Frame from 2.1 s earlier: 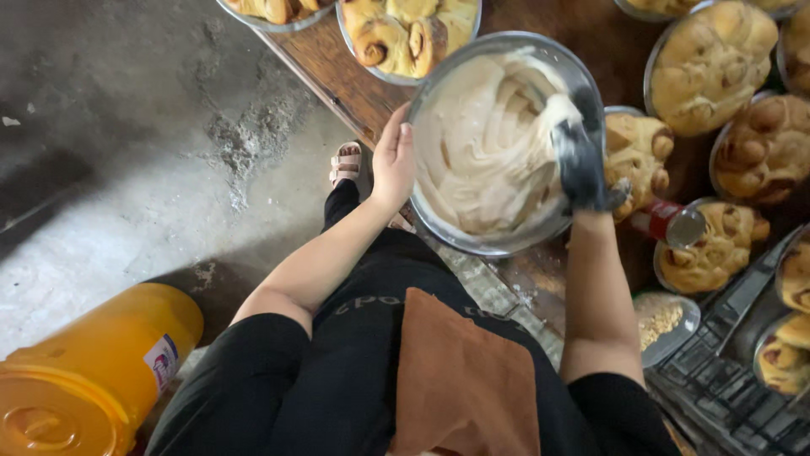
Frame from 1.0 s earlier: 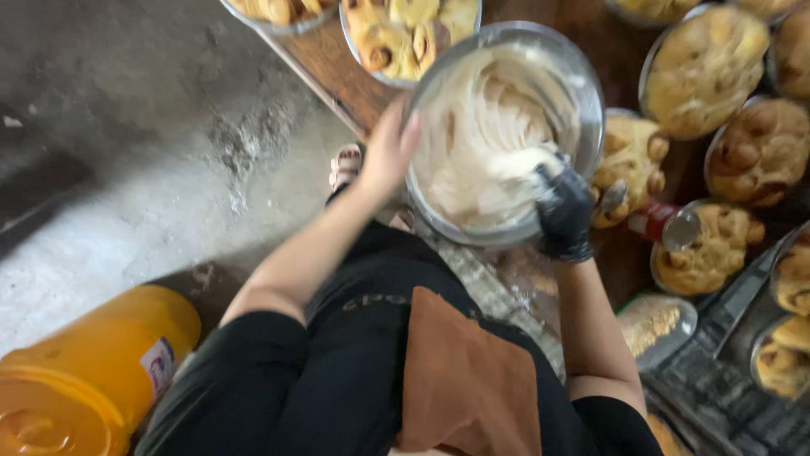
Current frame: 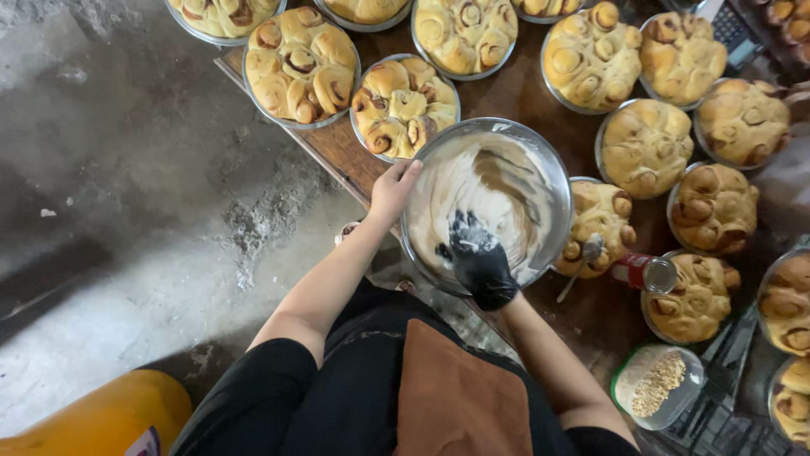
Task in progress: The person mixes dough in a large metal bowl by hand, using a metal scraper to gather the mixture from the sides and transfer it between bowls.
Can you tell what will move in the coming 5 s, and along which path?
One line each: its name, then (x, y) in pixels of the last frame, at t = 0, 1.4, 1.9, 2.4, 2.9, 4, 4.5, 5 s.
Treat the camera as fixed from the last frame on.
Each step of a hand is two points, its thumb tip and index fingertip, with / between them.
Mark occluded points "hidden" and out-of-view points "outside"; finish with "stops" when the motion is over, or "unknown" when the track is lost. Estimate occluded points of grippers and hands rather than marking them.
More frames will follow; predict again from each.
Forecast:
large metal mixing bowl: (486, 208) (489, 205) (500, 213) (484, 214) (496, 225) (490, 229) (487, 208) (485, 215)
left hand: (415, 167)/(413, 164) (408, 197)/(401, 182) (417, 197)/(411, 184) (425, 161)/(421, 157) (412, 204)/(415, 199) (413, 204)/(409, 190) (424, 160)/(424, 154) (399, 211)/(405, 192)
right hand: (445, 245)/(455, 219) (509, 241)/(507, 232) (484, 171)/(481, 165) (490, 254)/(489, 239) (486, 172)/(485, 162) (491, 173)/(483, 163) (453, 261)/(457, 240) (503, 175)/(495, 168)

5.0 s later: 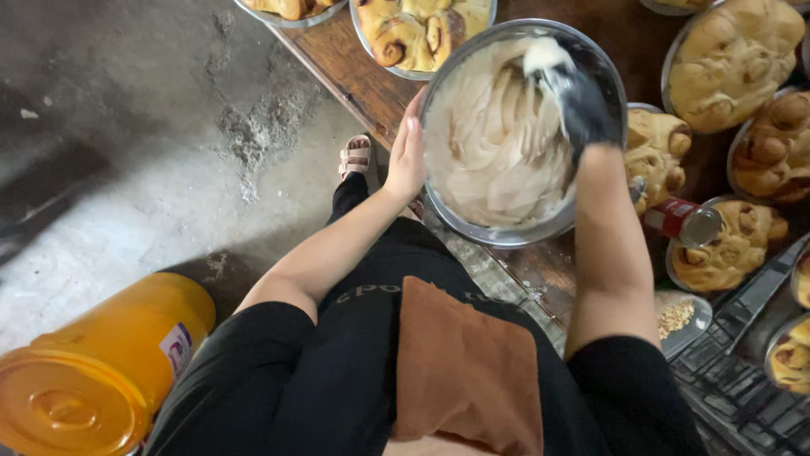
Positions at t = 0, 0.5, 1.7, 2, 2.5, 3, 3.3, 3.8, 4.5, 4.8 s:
large metal mixing bowl: (521, 133) (534, 132) (537, 140) (520, 140) (526, 138) (519, 140) (518, 141) (516, 141) (511, 151) (522, 148)
left hand: (416, 120)/(426, 95) (433, 91)/(453, 75) (447, 145)/(464, 96) (432, 138)/(424, 107) (447, 89)/(449, 75) (467, 56)/(475, 50) (428, 92)/(437, 78) (436, 86)/(444, 73) (418, 121)/(426, 98) (441, 101)/(442, 81)
right hand: (551, 79)/(542, 68) (476, 167)/(473, 156) (496, 119)/(504, 94) (501, 198)/(503, 175) (560, 62)/(552, 56) (469, 190)/(478, 168) (544, 154)/(543, 140) (488, 78)/(482, 69) (550, 137)/(563, 117) (537, 97)/(541, 83)

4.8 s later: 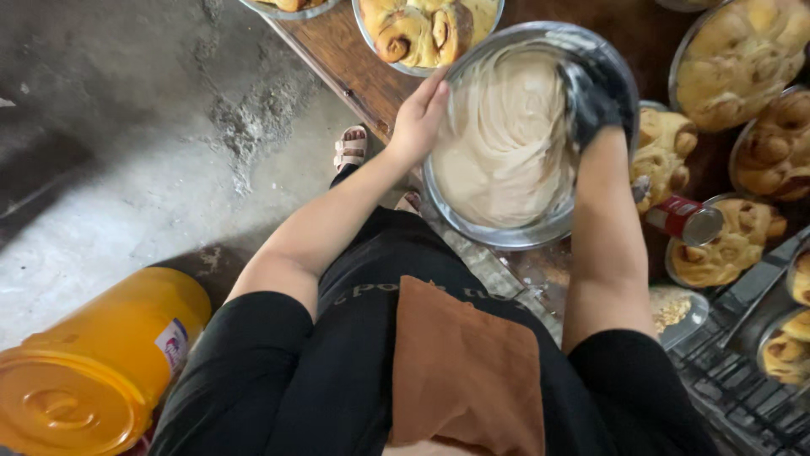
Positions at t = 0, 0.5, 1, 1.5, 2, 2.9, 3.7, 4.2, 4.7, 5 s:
large metal mixing bowl: (529, 134) (522, 129) (520, 135) (524, 118) (502, 136) (519, 114) (510, 122) (501, 128) stops
left hand: (446, 86)/(447, 64) (452, 55)/(456, 44) (434, 87)/(436, 69) (415, 121)/(409, 94) (401, 96)/(419, 89) (403, 82)/(406, 55) (414, 116)/(401, 84) (407, 79)/(410, 65) (406, 91)/(409, 76) (400, 95)/(403, 77)
right hand: (544, 81)/(548, 67) (499, 200)/(501, 187) (543, 93)/(544, 80) (480, 196)/(476, 179) (573, 128)/(589, 111) (586, 123)/(592, 107) (453, 148)/(454, 120) (548, 115)/(567, 99) (478, 124)/(485, 109) (524, 191)/(520, 169)

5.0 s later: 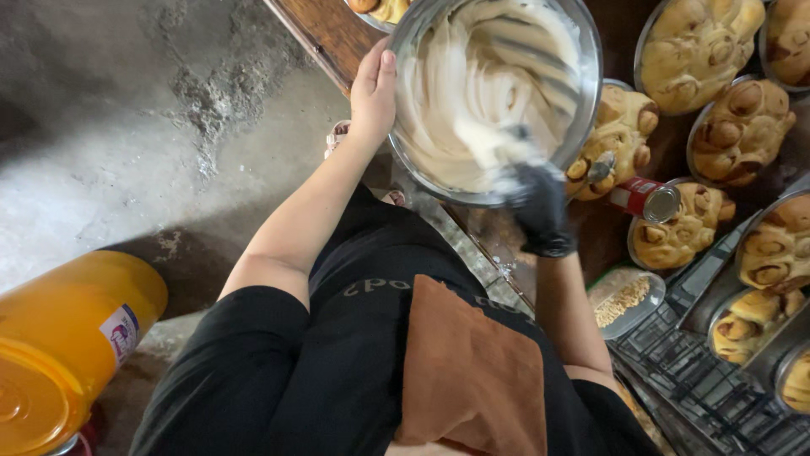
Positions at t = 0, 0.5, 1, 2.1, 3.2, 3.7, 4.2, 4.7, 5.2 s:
large metal mixing bowl: (491, 92) (504, 105) (501, 89) (493, 91) (498, 88) (504, 95) (507, 100) (498, 106) (506, 101)
left hand: (387, 56)/(391, 39) (399, 84)/(401, 64) (413, 25)/(411, 9) (386, 61)/(394, 40) (394, 112)/(382, 83) (404, 53)/(404, 36) (400, 68)/(406, 51) (396, 55)/(400, 38) (398, 67)/(406, 49)
right hand: (509, 162)/(505, 140) (551, 59)/(541, 48) (468, 153)/(472, 135) (443, 163)/(455, 137) (487, 149)/(478, 141) (560, 73)/(562, 67) (466, 114)/(464, 103) (541, 117)/(543, 109) (506, 48)/(501, 51)

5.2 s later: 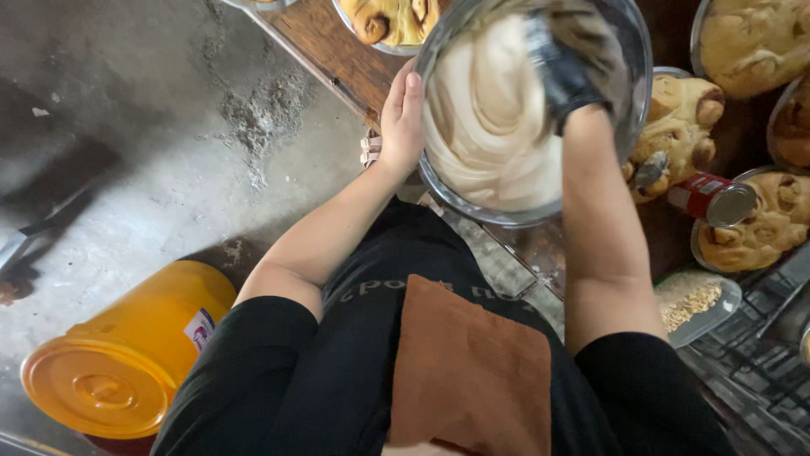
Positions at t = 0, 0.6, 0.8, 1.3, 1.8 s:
large metal mixing bowl: (532, 103) (518, 104) (519, 108) (521, 101) (511, 100)
left hand: (413, 82)/(422, 60) (404, 61)/(411, 47) (416, 69)/(422, 55) (415, 50)/(419, 40) (417, 34)/(420, 32)
right hand: (534, 41)/(531, 43) (574, 111)/(608, 85) (583, 77)/(598, 59) (491, 110)/(501, 82) (587, 119)/(591, 95)

